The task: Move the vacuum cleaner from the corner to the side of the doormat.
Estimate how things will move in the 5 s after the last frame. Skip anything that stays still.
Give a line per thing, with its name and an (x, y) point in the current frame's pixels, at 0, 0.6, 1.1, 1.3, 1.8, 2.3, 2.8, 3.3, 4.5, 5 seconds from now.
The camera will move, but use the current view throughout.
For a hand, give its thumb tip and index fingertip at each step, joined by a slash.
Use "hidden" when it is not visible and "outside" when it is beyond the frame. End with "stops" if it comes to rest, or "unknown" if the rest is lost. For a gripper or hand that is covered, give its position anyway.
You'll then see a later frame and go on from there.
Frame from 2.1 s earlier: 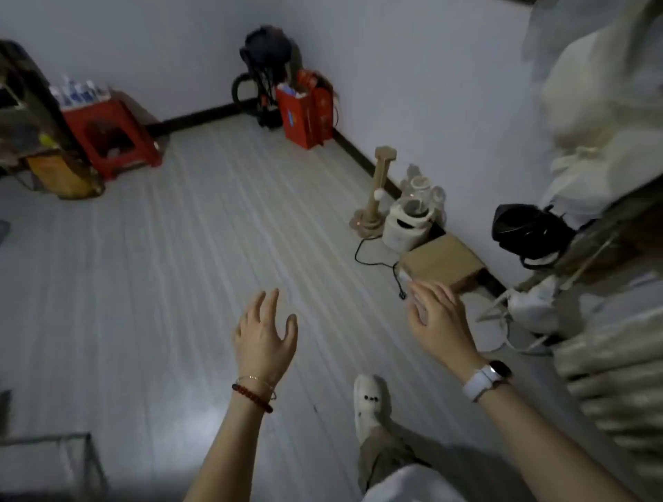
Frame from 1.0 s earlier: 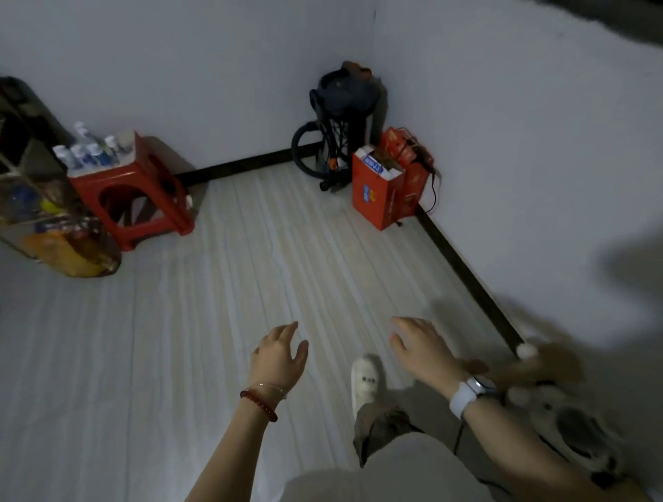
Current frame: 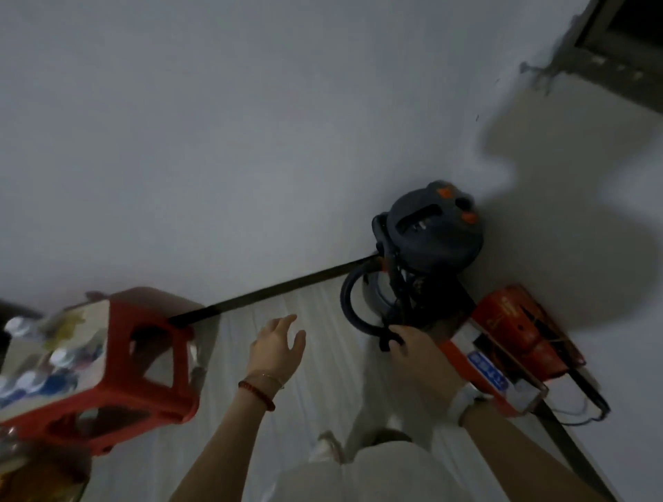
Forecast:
grey canister vacuum cleaner: (427, 243) (427, 243) (425, 247) (425, 246) (385, 284) (363, 374) (339, 473) outside outside outside
left hand: (303, 332)/(293, 316) (368, 180)/(369, 178) (396, 190)/(401, 188) (396, 195)/(402, 193) (389, 237)/(401, 235) (347, 338)/(371, 332) (344, 433)/(370, 460) outside outside unknown
right hand: (390, 338)/(389, 324) (413, 207)/(419, 207) (418, 206)/(438, 217) (418, 214)/(428, 224) (388, 249)/(398, 264) (365, 351)/(379, 372) (339, 463)/(330, 493) outside outside unknown

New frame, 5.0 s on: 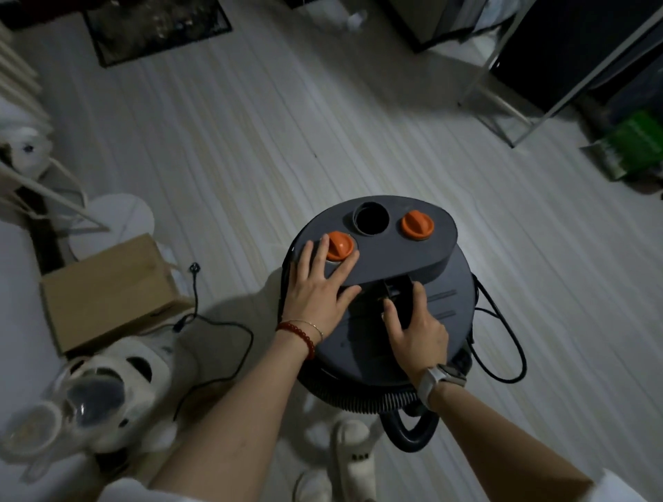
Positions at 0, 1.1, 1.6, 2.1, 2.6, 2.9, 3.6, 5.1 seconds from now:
grey canister vacuum cleaner: (378, 295) outside outside outside outside outside outside outside
left hand: (357, 283)/(354, 244) outside outside outside outside outside outside outside
right hand: (387, 301)/(411, 275) outside outside outside outside outside outside outside

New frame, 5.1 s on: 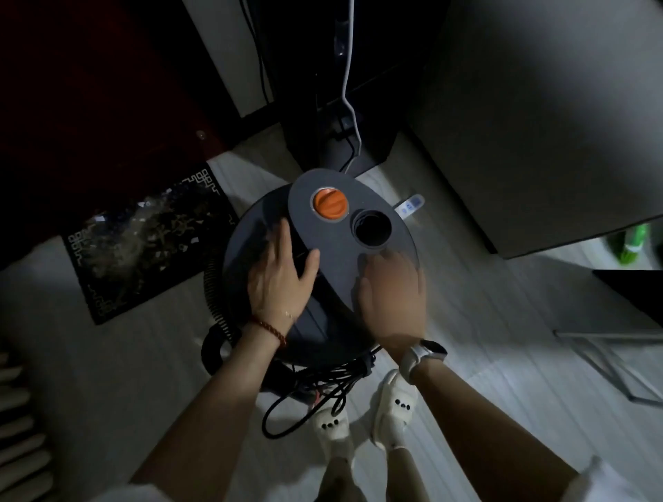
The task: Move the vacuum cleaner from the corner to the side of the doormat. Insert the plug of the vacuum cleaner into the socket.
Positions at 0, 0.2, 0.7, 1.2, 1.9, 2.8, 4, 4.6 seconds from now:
grey canister vacuum cleaner: (321, 269) (325, 264) (340, 246) stops
black power cord with plug: (323, 385) (323, 385) (323, 385) (340, 364) (391, 407) (317, 382) outside (513, 206)
black ribbed vacuum hose with nozzle: (214, 295) (214, 295) (214, 295) (214, 295) (247, 298) (251, 282) (343, 228) (343, 228)
left hand: (319, 247)/(286, 216) (323, 250)/(297, 223) (327, 308)/(310, 277) (322, 366)/(301, 331) (316, 380)/(307, 358) (251, 298)/(237, 290) (564, 196)/(568, 177) (476, 224)/(468, 216)
right hand: (364, 279)/(372, 258) (370, 272)/(377, 255) (393, 335)/(412, 319) (352, 351)/(364, 342) (410, 390)/(401, 372) (335, 358)/(326, 326) (628, 211)/(598, 209) (502, 212)/(502, 211)

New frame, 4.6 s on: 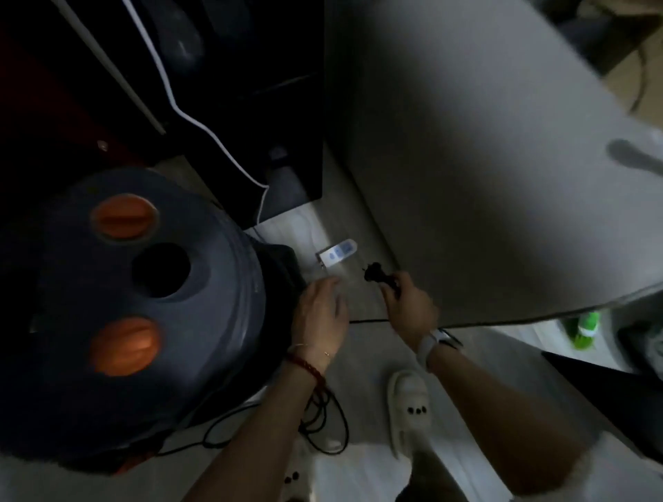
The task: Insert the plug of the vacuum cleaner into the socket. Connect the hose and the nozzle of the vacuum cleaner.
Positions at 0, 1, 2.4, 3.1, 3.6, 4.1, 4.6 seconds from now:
black power cord with plug: (379, 275) (351, 248) stops
left hand: (339, 292)/(336, 279) (333, 262)/(324, 246) (338, 258)/(326, 246) (337, 256)/(325, 246) (372, 270)/(364, 260) (174, 361)/(142, 302) outside
right hand: (384, 279)/(391, 278) (354, 244)/(359, 244) (349, 237)/(354, 237) (344, 242)/(347, 243) (393, 274)/(388, 275) (349, 315)/(332, 274) outside

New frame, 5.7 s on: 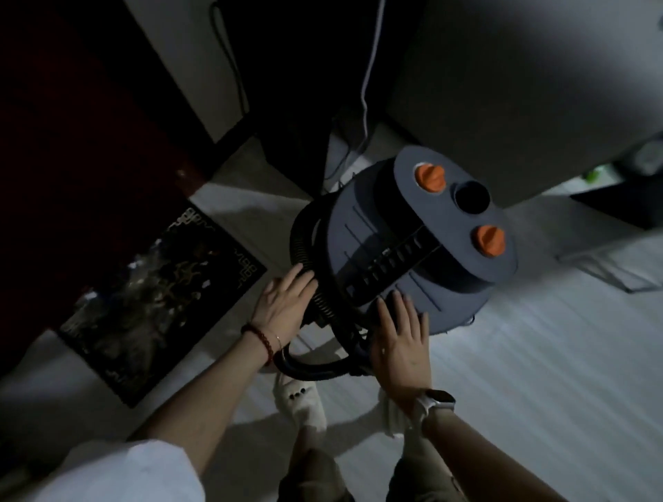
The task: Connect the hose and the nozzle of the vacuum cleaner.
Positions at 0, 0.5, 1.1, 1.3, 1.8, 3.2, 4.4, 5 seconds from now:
black ribbed vacuum hose with nozzle: (323, 305) (317, 303) (314, 322) (315, 325) (323, 290) (431, 268) (254, 463) (301, 418)
left hand: (298, 305)/(314, 281) (296, 286)/(309, 276) (326, 308)/(329, 293) (321, 318)/(332, 293) (355, 270)/(345, 261) (654, 303)/(641, 258) outside outside
right hand: (375, 334)/(380, 302) (351, 344)/(354, 314) (330, 359)/(354, 332) (345, 355)/(358, 335) (384, 341)/(396, 308) (632, 400)/(642, 331) outside outside

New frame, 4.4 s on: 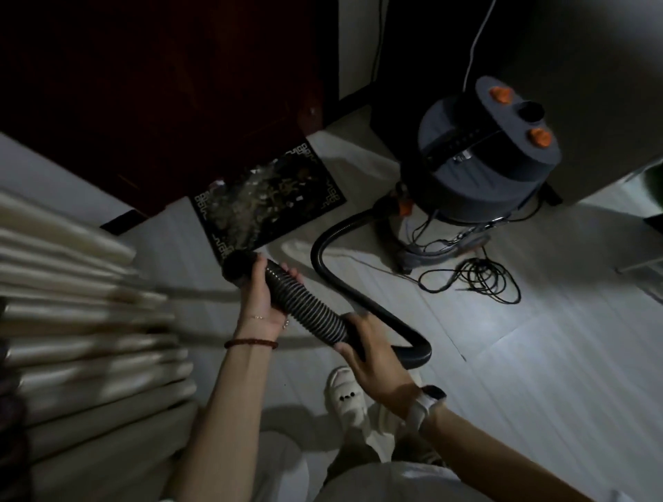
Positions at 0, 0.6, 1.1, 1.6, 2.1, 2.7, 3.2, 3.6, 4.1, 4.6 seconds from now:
black ribbed vacuum hose with nozzle: (306, 307) (329, 308) (318, 289) (310, 265) (401, 216) (483, 172) (482, 178) (496, 170) (525, 149) (522, 156)
left hand: (266, 253)/(283, 265) (338, 352)/(318, 304) (277, 222)/(293, 224) (307, 194)/(290, 189) (420, 208)/(397, 180) (493, 143)/(453, 155) (476, 158)/(450, 153) (493, 148)/(462, 143) (535, 121)/(487, 117) (528, 131)/(489, 126)
right hand: (333, 334)/(336, 320) (308, 222)/(314, 233) (318, 326)/(329, 290) (332, 271)/(329, 247) (382, 127)/(387, 126) (497, 131)/(478, 119) (488, 136)/(477, 125) (502, 130)/(490, 120) (570, 124)/(558, 123) (565, 129)/(561, 130)

